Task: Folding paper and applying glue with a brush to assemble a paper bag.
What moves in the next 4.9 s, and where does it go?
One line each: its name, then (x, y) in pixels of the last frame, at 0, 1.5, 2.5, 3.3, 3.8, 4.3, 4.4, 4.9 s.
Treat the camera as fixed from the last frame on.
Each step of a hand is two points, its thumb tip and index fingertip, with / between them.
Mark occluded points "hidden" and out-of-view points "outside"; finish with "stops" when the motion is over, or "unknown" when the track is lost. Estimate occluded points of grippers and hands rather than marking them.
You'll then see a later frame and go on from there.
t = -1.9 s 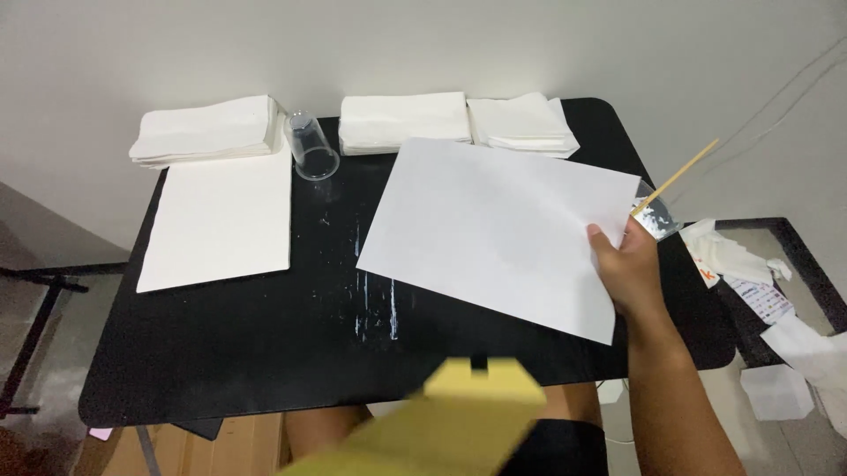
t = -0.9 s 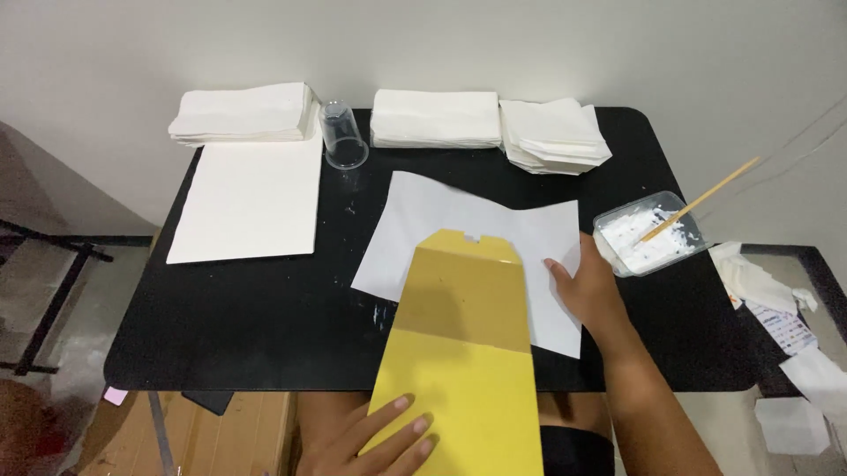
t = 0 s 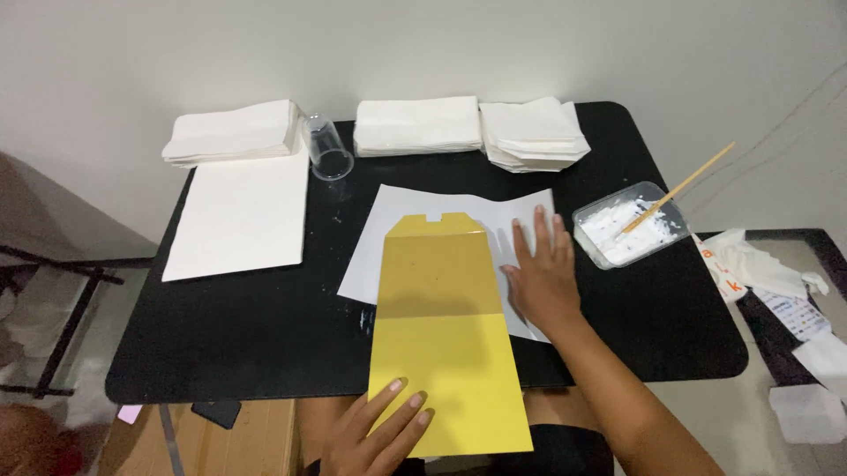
white paper sheet: (457, 262) (449, 251) (447, 250) (453, 240) (457, 231) stops
yellow cardboard template: (443, 328) (463, 308) (492, 306) (462, 303) (463, 302) (467, 310) (467, 308) (450, 313)
left hand: (427, 448)/(429, 413) (444, 423)/(454, 398) (383, 215)/(360, 184) (376, 225)/(351, 184) (470, 311)/(440, 258) (430, 238)/(416, 212) (428, 232)/(425, 221) (425, 216)/(426, 210)
right hand: (510, 268)/(516, 225) (510, 234)/(496, 232) (511, 227)/(501, 224) (493, 245)/(507, 216) (510, 243)/(501, 222) (509, 245)/(498, 225) (509, 247)/(499, 226) (512, 248)/(491, 227)

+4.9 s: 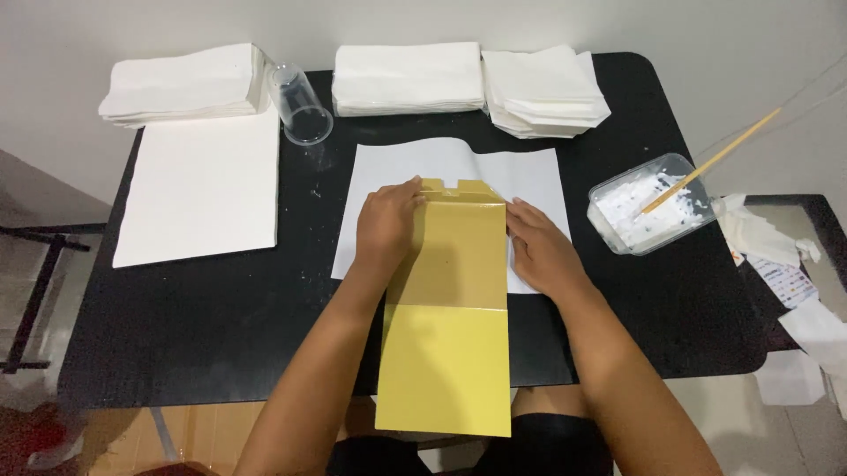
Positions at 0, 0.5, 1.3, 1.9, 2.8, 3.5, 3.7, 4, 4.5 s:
yellow cardboard template: (447, 305) (458, 300) (479, 289) (479, 289) (470, 294) stops
left hand: (419, 195)/(419, 185) (428, 192)/(424, 183) (387, 165)/(380, 150) (360, 207)/(349, 201) (348, 225)/(343, 219) (350, 226)/(347, 217) (350, 226)/(346, 216) (353, 221)/(332, 193) (388, 238)/(370, 205)
right hand: (519, 234)/(496, 209) (520, 221)/(509, 205) (526, 205)/(519, 207) (522, 204)/(515, 204) (503, 215)/(511, 190) (508, 217)/(513, 194) (506, 216)/(511, 195) (505, 217)/(510, 194) (498, 225)/(508, 201)

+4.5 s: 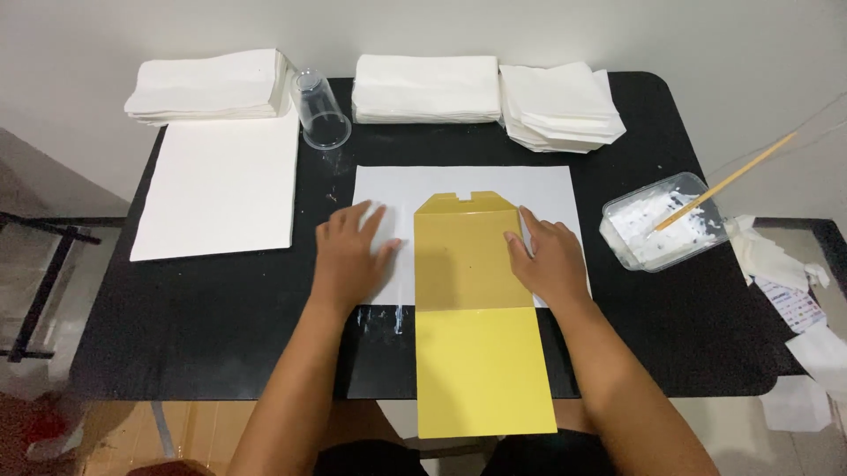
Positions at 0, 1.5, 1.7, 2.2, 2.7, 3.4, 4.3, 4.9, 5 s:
left hand: (402, 243)/(386, 211) (431, 204)/(433, 201) (429, 208)/(432, 205) (425, 214)/(430, 209) (427, 218)/(426, 210) (451, 228)/(449, 193) (482, 268)/(471, 214) stops
right hand: (511, 236)/(522, 212) (519, 234)/(520, 214) (519, 235)/(520, 214) (517, 234)/(521, 214) (513, 237)/(515, 216) (516, 240)/(512, 221) (526, 271)/(539, 257) (520, 281)/(556, 269) (522, 309)/(543, 280)

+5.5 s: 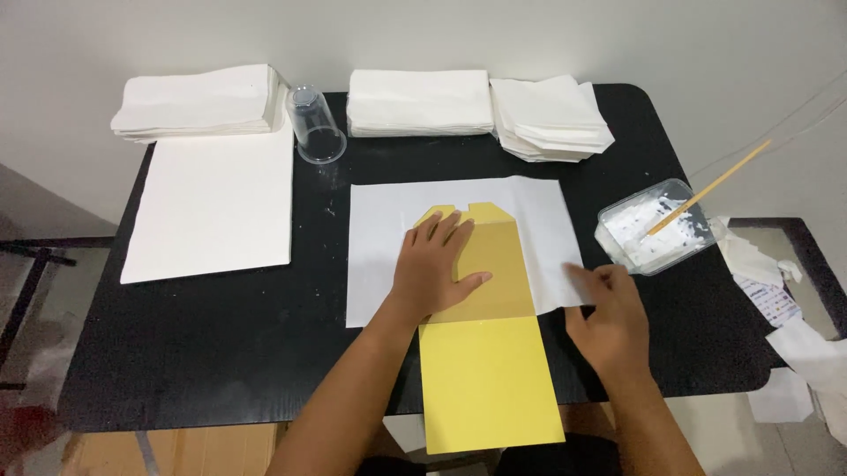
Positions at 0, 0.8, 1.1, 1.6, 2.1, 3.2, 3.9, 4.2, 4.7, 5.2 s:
white paper sheet: (462, 249) (459, 248) (437, 248) stops
left hand: (485, 277)/(471, 226) (486, 276)/(472, 225) (486, 274)/(471, 223) (470, 247)/(473, 221) (471, 254)/(472, 221) (525, 275)/(527, 241) (535, 260)/(534, 216) (532, 229)/(524, 185) (514, 290)/(517, 247) (504, 306)/(504, 269)
right hand: (576, 294)/(571, 268) (561, 257)/(566, 248) (509, 261)/(512, 253) (466, 286)/(471, 271) (523, 317)/(535, 276) (517, 342)/(506, 318) (519, 340)/(505, 319) (519, 338)/(506, 318) (520, 336)/(507, 319) (480, 229)/(477, 198)

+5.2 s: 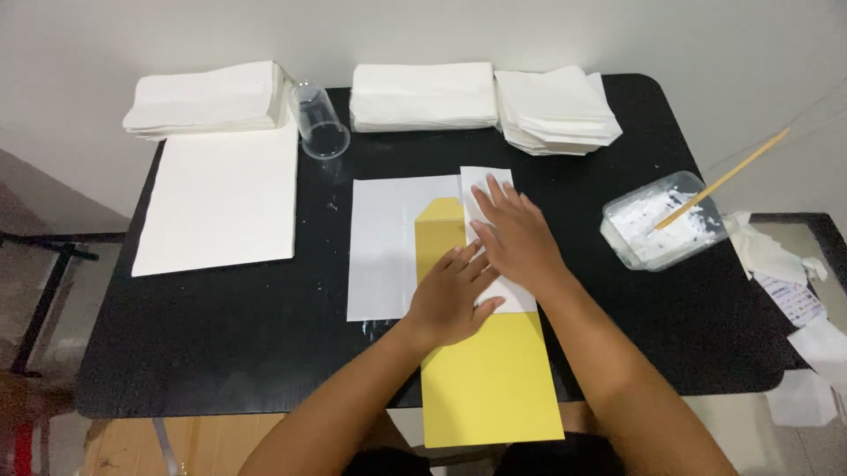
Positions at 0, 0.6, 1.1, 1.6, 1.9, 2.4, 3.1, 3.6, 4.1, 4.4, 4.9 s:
white paper sheet: (438, 245) (435, 248) (438, 247) (437, 247) (440, 245) (465, 243) (471, 243) (468, 243) (466, 240) (467, 245) (461, 237)
left hand: (501, 301)/(502, 264) (410, 225)/(398, 216) (370, 188)/(371, 179) (372, 184)/(361, 164) (382, 220)/(377, 211) (427, 199)/(434, 216) (467, 213)/(467, 235) (479, 260)/(477, 242) (500, 273)/(487, 240) (500, 271)/(484, 241) (498, 274)/(486, 273)
right hand: (477, 223)/(475, 192) (459, 210)/(463, 185) (462, 210)/(463, 184) (463, 210)/(463, 185) (464, 209)/(462, 186) (466, 208)/(463, 186) (468, 209)/(463, 184) (481, 197)/(479, 170) (449, 213)/(443, 190) (442, 194)/(440, 175) (398, 238)/(407, 217)

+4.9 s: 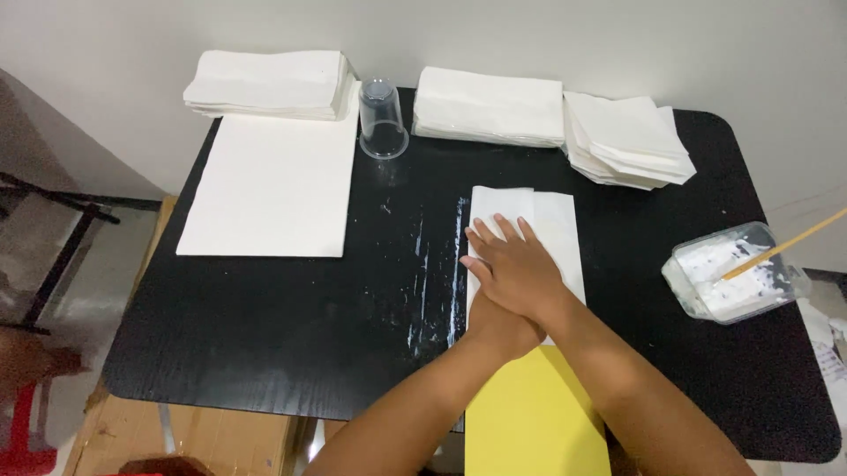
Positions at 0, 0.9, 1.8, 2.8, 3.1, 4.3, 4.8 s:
white paper sheet: (525, 264) (525, 268) (550, 280) (582, 288) stops
yellow cardboard template: (531, 352) (531, 352) (557, 368) (591, 381) (592, 382) stops
left hand: (561, 308)/(543, 304) (548, 304)/(548, 268) (547, 296)/(540, 262) (578, 347)/(589, 291) (584, 344)/(589, 286) (582, 355)/(588, 298) (566, 242)/(559, 193)
right hand: (462, 257)/(468, 234) (534, 271)/(532, 246) outside/(562, 452) (597, 388)/(610, 333) (596, 391)/(607, 335) (598, 387)/(582, 356) (598, 385)/(584, 352)

